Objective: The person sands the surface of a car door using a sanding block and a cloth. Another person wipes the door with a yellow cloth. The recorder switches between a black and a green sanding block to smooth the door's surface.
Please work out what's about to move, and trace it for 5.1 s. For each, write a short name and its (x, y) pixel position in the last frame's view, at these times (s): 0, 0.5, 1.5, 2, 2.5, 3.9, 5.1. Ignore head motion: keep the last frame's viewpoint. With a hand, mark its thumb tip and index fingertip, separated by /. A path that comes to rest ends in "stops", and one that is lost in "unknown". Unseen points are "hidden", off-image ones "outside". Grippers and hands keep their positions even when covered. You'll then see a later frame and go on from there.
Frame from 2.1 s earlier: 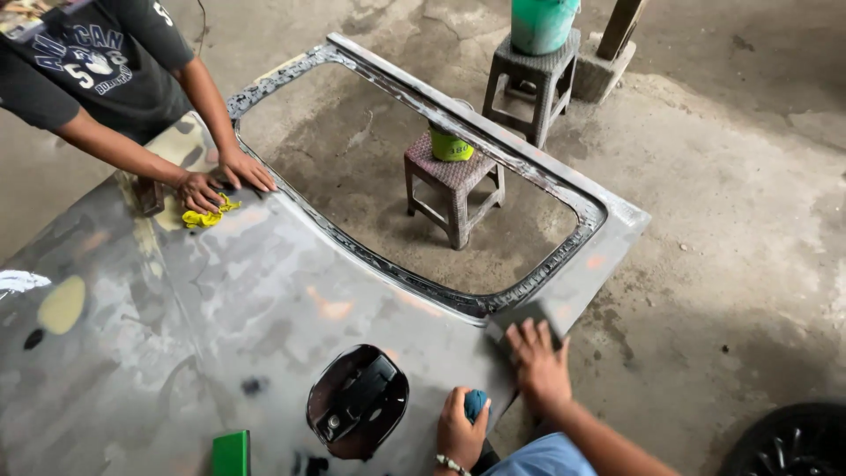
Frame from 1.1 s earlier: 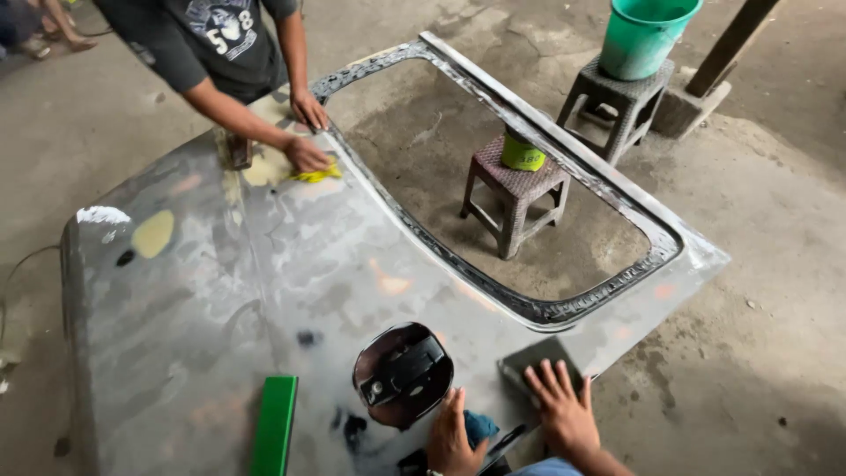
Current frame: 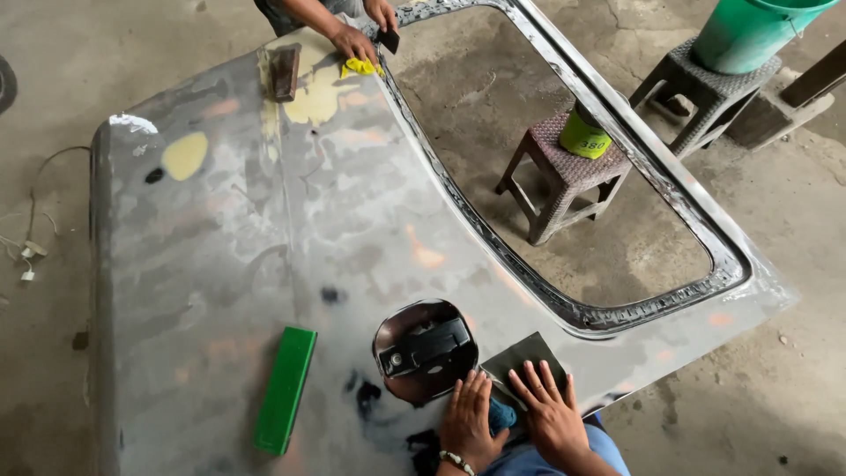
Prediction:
dark sandpaper sheet: (525, 372) (477, 252) (493, 306) (483, 287) (521, 358) (533, 341) (534, 332)
blue cloth: (498, 415) (495, 418) (494, 415) (491, 416) (498, 411) (493, 418) (507, 384)
left hand: (507, 429)/(487, 378) (501, 428)/(482, 382) (505, 425)/(481, 378) (499, 425)/(478, 380) (496, 405)/(482, 376) (503, 433)/(480, 384) (516, 399)/(516, 354)
right hand: (529, 413)/(511, 371) (472, 279)/(467, 248) (483, 342)/(475, 306) (472, 317)/(465, 284) (515, 390)/(497, 362) (514, 365)/(506, 333) (515, 355)/(507, 315)

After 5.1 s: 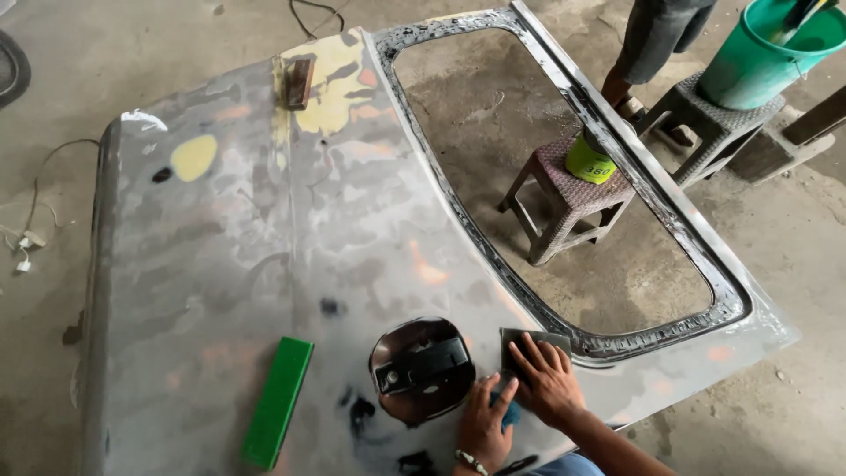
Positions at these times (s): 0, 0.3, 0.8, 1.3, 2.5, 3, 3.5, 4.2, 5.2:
dark sandpaper sheet: (535, 358) (526, 347) (504, 302) (494, 303) (503, 363) (506, 370) (506, 379) (540, 384) (549, 358)
blue cloth: (505, 410) (517, 378) (522, 365) (501, 388) hidden hidden hidden (491, 423) (502, 399)
left hand: (513, 426)/(516, 380) (525, 384)/(513, 349) (533, 372)/(518, 346) (507, 396)/(491, 365) unknown
right hand: (515, 381)/(509, 339) (514, 375)/(507, 333) (487, 329)/(489, 294) (482, 336)/(482, 298) (473, 372)/(474, 343) (477, 366)/(480, 345) (492, 397)/(482, 363) (522, 408)/(515, 373) (532, 382)/(521, 352)

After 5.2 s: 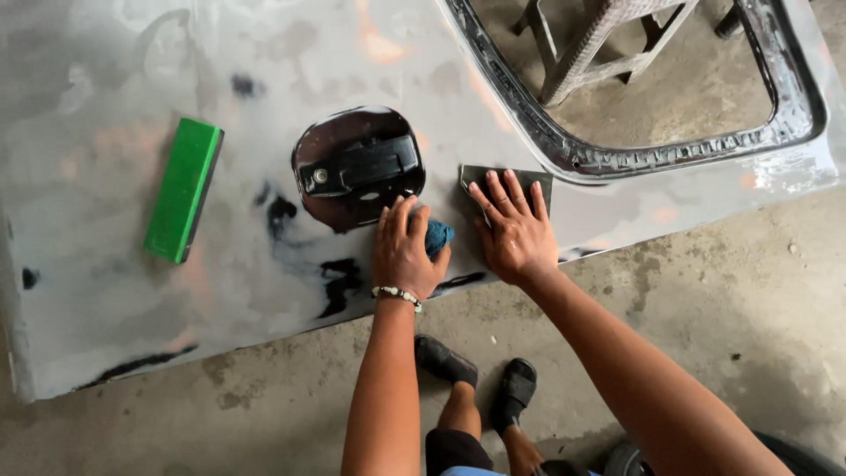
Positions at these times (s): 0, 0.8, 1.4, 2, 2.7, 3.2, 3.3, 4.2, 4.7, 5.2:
dark sandpaper sheet: (506, 196) (506, 200) (509, 200) (503, 180) (484, 198) (484, 207) (486, 210) (477, 212) (451, 166) (494, 187)
blue cloth: (436, 237) (437, 239) (440, 236) (438, 236) (442, 248) (444, 241) (449, 245) (499, 213) (543, 185) (427, 168)
left hand: (444, 242)/(427, 208) (445, 242)/(428, 208) (446, 241)/(429, 207) (445, 242)/(427, 208) (450, 256)/(430, 213) stops
right hand: (478, 223)/(473, 186) (479, 222)/(474, 184) (480, 223)/(478, 183) (482, 208)/(482, 160) (467, 225)/(458, 172) (465, 231)/(452, 183) (462, 233)/(450, 183) (447, 206)/(461, 155) (527, 184)/(477, 160) (456, 217)/(453, 184)

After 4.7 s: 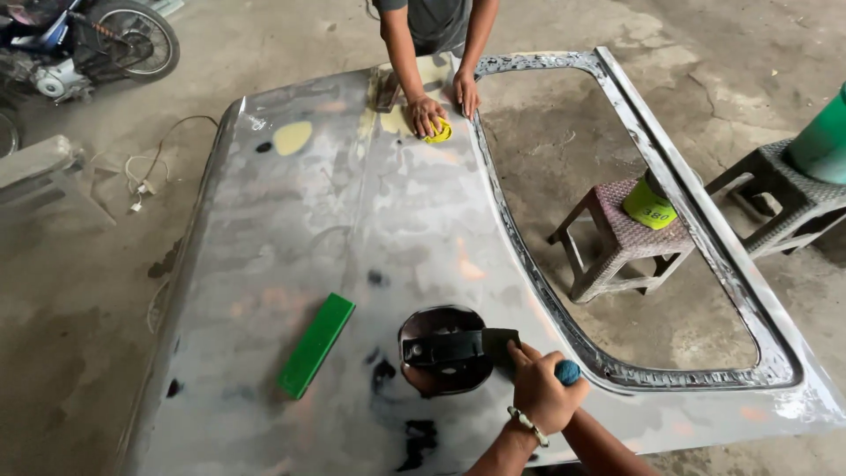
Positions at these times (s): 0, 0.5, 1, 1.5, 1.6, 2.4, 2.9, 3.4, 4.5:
dark sandpaper sheet: (501, 348) (532, 366) (528, 370) (549, 414) (569, 400) (547, 407) (544, 414) (514, 418) outside
blue cloth: (567, 373) (491, 354) (482, 424) (476, 425) (482, 424) (493, 437) (370, 382) (413, 397) outside
green sanding block: (316, 345) (316, 345) (316, 345) (316, 345) (316, 345) (316, 345) (316, 345) (420, 364) (734, 472)
left hand: (583, 379)/(563, 368) (509, 351)/(497, 352) (497, 428)/(479, 415) (491, 430)/(472, 411) (494, 431)/(475, 411) (503, 444)/(488, 423) (383, 386)/(364, 379) (420, 403)/(407, 384) outside
right hand: (557, 367)/(520, 345) (505, 386)/(502, 360) (518, 406)/(506, 363) (542, 451)/(523, 407) (557, 423)/(546, 386) (532, 426)/(521, 393) (522, 431)/(520, 394) (495, 433)/(494, 397) outside

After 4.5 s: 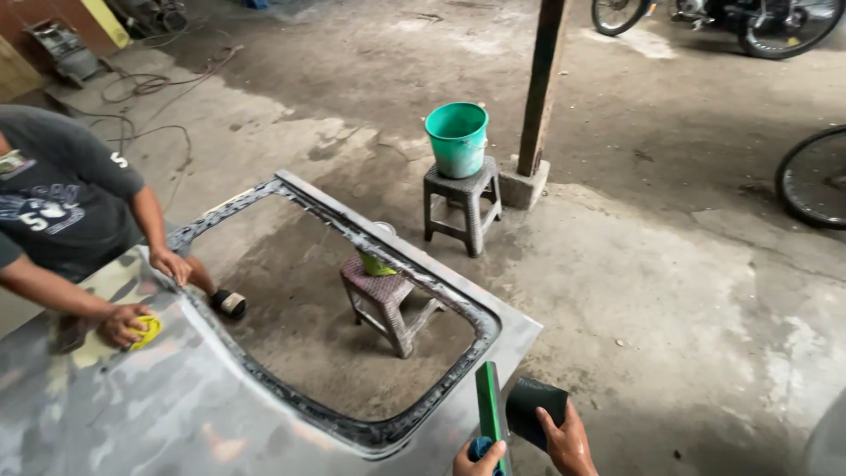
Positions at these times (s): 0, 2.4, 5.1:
dark sandpaper sheet: (535, 411) (550, 154) hidden
blue cloth: (481, 450) (535, 175) (453, 182)
green sanding block: (492, 416) (529, 138) (432, 130)
left hand: (501, 446)/(496, 446) (539, 175)/(525, 169) (455, 176)/(454, 183)
right hand: (541, 410)/(550, 391) (545, 161)/(542, 161) (442, 156)/(445, 165)

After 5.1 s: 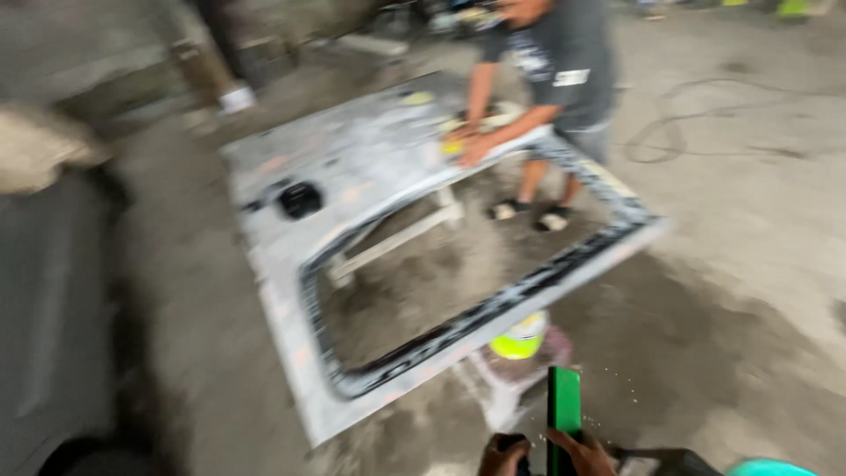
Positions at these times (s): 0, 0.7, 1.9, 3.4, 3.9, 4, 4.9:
dark sandpaper sheet: hidden (260, 405) (302, 224) (304, 203) (303, 202) (299, 202) (303, 196)
blue cloth: (513, 447) (270, 430) (262, 242) (278, 200) (283, 202) (282, 199) (267, 194)
green sanding block: (564, 420) (279, 398) (317, 220) (270, 188) (279, 210) (283, 220) (291, 213)
left hand: (522, 454)/(515, 449) (280, 427)/(267, 423) (271, 247)/(273, 242) (286, 212)/(295, 200) (291, 212)/(297, 208) (291, 206)/(292, 204) (291, 203)/(301, 195)
right hand: (555, 443)/(552, 448) (268, 399)/(274, 401) (314, 216)/(317, 220) (254, 187)/(286, 185) (265, 205)/(296, 211) (270, 214)/(300, 219) (289, 205)/(301, 214)

